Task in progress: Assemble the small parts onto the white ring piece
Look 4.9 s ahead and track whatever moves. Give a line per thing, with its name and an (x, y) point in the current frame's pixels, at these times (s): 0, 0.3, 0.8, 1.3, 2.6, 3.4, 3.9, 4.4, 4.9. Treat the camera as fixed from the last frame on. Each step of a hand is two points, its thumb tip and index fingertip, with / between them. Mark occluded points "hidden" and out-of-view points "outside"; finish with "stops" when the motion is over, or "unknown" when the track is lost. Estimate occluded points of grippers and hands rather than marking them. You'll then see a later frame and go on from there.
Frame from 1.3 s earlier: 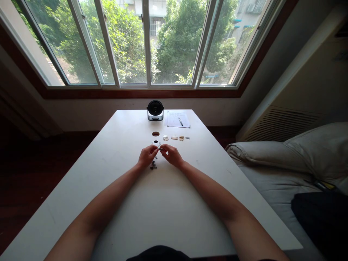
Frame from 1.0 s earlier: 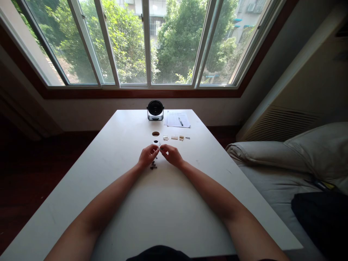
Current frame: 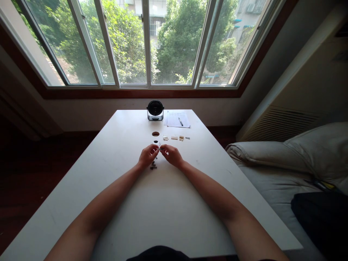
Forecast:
small gray metal pin: (159, 149) (159, 149) (159, 149) (160, 148) (164, 144) (188, 139) stops
left hand: (159, 151)/(159, 149) (159, 150)/(159, 150) (159, 150)/(158, 149) (159, 150)/(159, 148) (157, 149)/(158, 147) (156, 150)/(158, 146) (157, 151)/(159, 147) (154, 154)/(160, 152) (151, 154)/(156, 153)
right hand: (162, 151)/(160, 149) (161, 151)/(160, 150) (161, 151)/(160, 150) (162, 151)/(161, 151) (167, 146)/(166, 145) (191, 139)/(191, 138) (189, 138)/(190, 137) (189, 138)/(190, 137) (192, 137)/(191, 137)

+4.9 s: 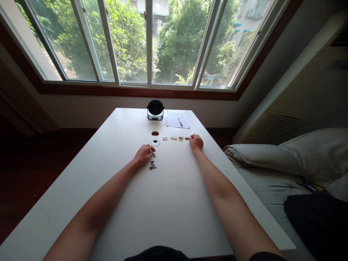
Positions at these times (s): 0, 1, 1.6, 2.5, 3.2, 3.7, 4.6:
small gray metal pin: (154, 154) (158, 152) (160, 151) stops
left hand: (151, 154)/(156, 153) (156, 151)/(157, 153) stops
right hand: (192, 138)/(191, 138) (163, 154)/(161, 153) (162, 153)/(163, 153) stops

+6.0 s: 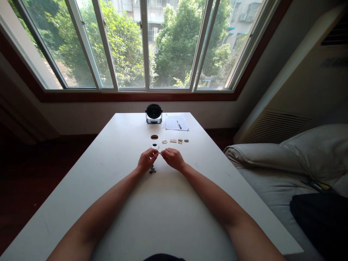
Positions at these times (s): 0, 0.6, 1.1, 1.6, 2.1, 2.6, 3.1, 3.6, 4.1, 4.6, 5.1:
small gray metal pin: (160, 153) (159, 153) (159, 153) (159, 154) (178, 143) (187, 144) (187, 143) (187, 142) hidden hidden hidden
left hand: (158, 154)/(159, 154) (158, 154)/(159, 155) (158, 154)/(158, 156) (158, 154)/(158, 160) (159, 157)/(159, 160) (159, 158)/(160, 160) (158, 158)/(161, 160) (161, 165)/(163, 164) (161, 172)/(167, 165) (158, 159)/(158, 157) (156, 157)/(153, 154)
right hand: (162, 155)/(162, 155) (162, 155)/(162, 156) (161, 156)/(162, 155) (162, 156)/(161, 155) (180, 145)/(179, 144) (190, 144)/(189, 143) (187, 146)/(187, 144) stops

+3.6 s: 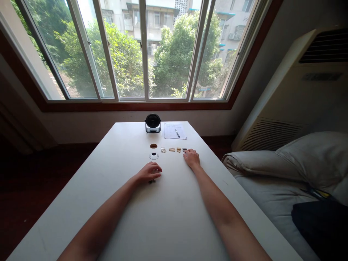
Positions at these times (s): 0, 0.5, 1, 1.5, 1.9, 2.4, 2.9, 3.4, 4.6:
left hand: (160, 175)/(162, 173) (161, 182)/(166, 174) (157, 168)/(158, 166) (155, 166)/(152, 164) (155, 166)/(155, 165) (148, 163)/(152, 163) (149, 174)/(151, 172) (154, 168)/(154, 168) (153, 164)/(155, 163)
right hand: (185, 154)/(184, 152) (184, 154)/(184, 151) (184, 154)/(184, 151) (183, 154)/(185, 151) (184, 154)/(185, 151) (172, 157)/(171, 156) (158, 170)/(156, 170) (159, 168)/(158, 167) (158, 166)/(157, 165)

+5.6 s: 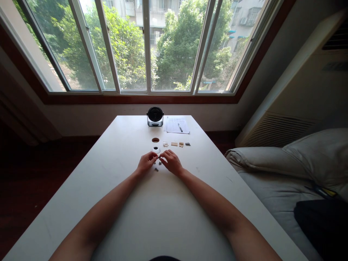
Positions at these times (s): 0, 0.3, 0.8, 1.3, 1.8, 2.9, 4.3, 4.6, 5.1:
small dark metal fitting: (159, 157) (159, 158) (159, 157) (158, 157) (158, 157) (159, 157) (195, 147) (193, 146) hidden
right hand: (161, 159)/(160, 159) (161, 159)/(161, 160) (160, 158)/(162, 160) (160, 158)/(161, 159) (161, 159)/(161, 159) (161, 160)/(162, 163) (197, 148)/(196, 148) (199, 148)/(198, 148) (192, 148)/(192, 146)

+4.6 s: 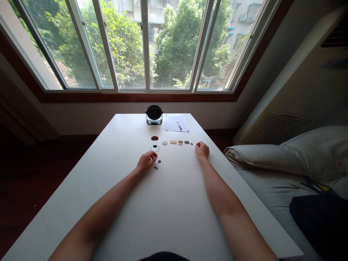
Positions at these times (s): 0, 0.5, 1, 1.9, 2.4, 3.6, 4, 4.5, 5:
right hand: (199, 146)/(197, 146) (192, 146)/(191, 144) (191, 146)/(191, 142) (190, 146)/(193, 141) (184, 144)/(183, 143) (160, 157)/(159, 157) stops

